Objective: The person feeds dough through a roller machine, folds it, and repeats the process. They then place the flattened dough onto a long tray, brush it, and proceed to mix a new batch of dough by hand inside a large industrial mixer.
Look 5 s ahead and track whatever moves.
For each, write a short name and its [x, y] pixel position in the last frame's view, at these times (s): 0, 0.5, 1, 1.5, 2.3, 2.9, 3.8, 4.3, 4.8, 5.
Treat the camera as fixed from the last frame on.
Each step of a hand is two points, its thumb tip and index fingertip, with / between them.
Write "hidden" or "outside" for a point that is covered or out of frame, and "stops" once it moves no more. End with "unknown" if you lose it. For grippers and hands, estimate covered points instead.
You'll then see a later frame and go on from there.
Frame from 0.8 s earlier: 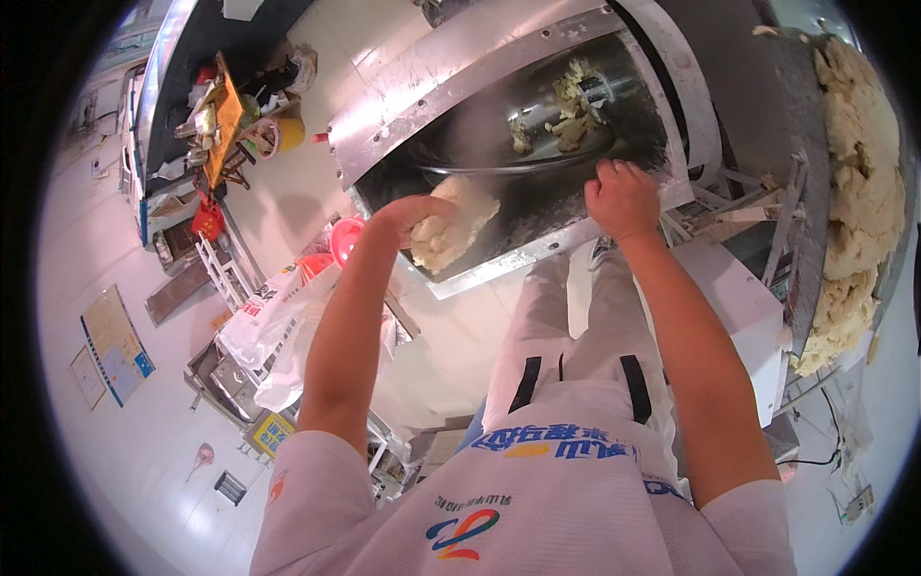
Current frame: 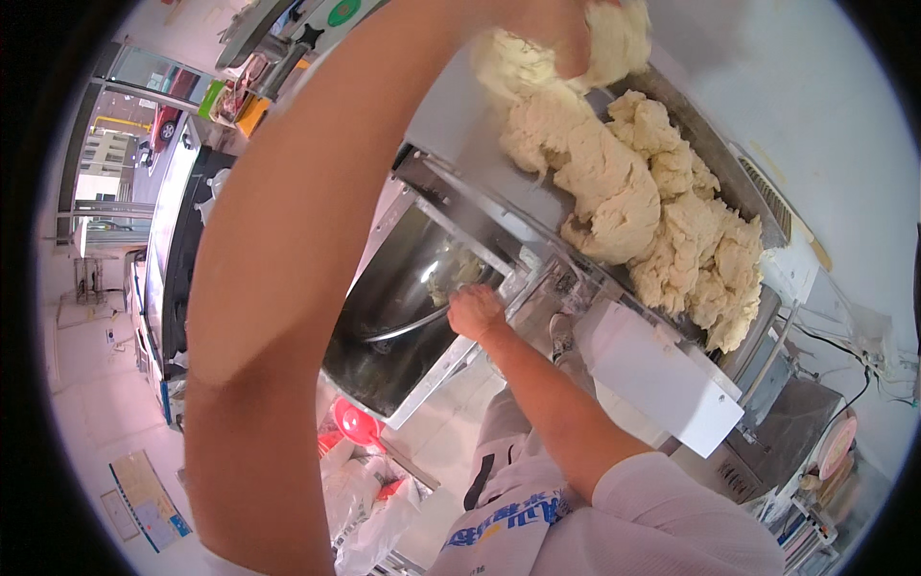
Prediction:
large lump of dough: [561, 55] [620, 95] [577, 67] stops
clump of ragged dough scraps: [453, 271] [453, 271] [453, 271] [453, 271] [453, 271] hidden hidden hidden [438, 282] [436, 284]
left hand: [566, 78]/[605, 34] [631, 106]/[621, 66] [616, 166]/[609, 114] [437, 362]/[436, 363] [464, 262]/[445, 243] [477, 256]/[479, 250] [490, 268]/[479, 259] [490, 264]/[488, 250] [456, 287]/[445, 271] [456, 295]/[434, 277]
right hand: [455, 308]/[461, 303] [452, 307]/[459, 302] [460, 305]/[468, 300] [470, 302]/[471, 296] stops

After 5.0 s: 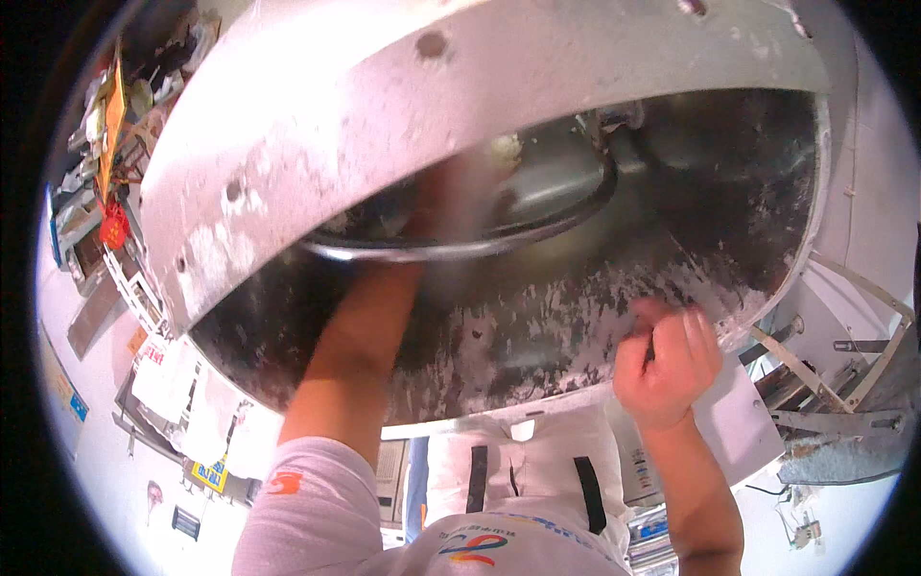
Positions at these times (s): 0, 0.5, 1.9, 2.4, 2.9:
clump of ragged dough scraps: [504, 150] hidden hidden [870, 477] hidden
left hand: [509, 172]/[485, 121] [516, 146]/[494, 126] unknown
right hand: [650, 331]/[646, 314] [651, 331]/[649, 315] [602, 287]/[613, 277] [593, 292]/[595, 272] [593, 296]/[600, 280]

